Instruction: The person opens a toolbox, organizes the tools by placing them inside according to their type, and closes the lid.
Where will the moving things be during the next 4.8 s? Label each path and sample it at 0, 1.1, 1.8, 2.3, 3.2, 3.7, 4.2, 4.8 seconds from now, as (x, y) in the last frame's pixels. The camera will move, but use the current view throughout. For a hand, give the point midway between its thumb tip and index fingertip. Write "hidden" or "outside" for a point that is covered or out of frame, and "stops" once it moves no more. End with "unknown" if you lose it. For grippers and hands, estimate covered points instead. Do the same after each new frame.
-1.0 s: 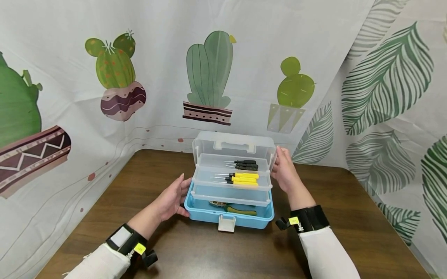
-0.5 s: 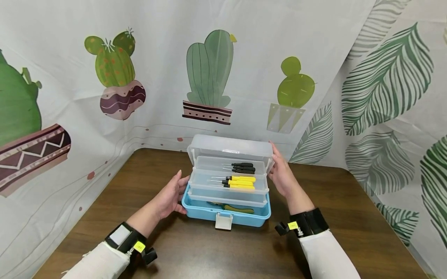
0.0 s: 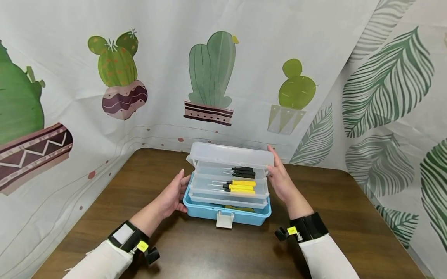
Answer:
right hand: (264, 156) (255, 172) (254, 179) (252, 187) (251, 188) stops

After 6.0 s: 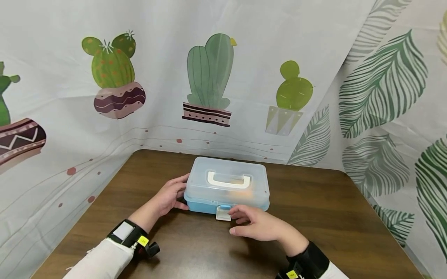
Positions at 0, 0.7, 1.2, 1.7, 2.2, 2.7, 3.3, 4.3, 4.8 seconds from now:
right hand: (227, 221) (225, 220) (226, 220) (226, 218) (227, 214) (228, 213) (226, 214) (229, 209) (230, 212)

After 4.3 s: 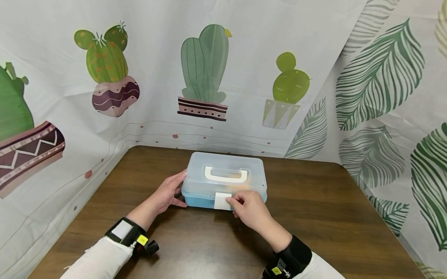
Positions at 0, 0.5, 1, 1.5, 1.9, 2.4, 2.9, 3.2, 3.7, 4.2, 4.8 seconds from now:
blue toolbox with clear lid: (224, 182) (225, 183) (224, 183) (225, 182) (224, 183) (225, 182) (225, 183) (225, 183) (223, 183) (224, 183) (212, 176)
right hand: (226, 205) (228, 207) (227, 193) (222, 192) (222, 192) (223, 193) (223, 192) (222, 192) (244, 179) (251, 181) (237, 176)

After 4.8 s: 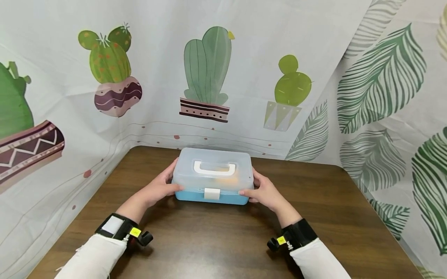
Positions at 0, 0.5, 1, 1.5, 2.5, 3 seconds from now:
blue toolbox with clear lid: (213, 177) (196, 168) (189, 163) stops
left hand: (179, 171) (162, 164) (157, 161) stops
right hand: (238, 177) (222, 168) (216, 164) (217, 165) stops

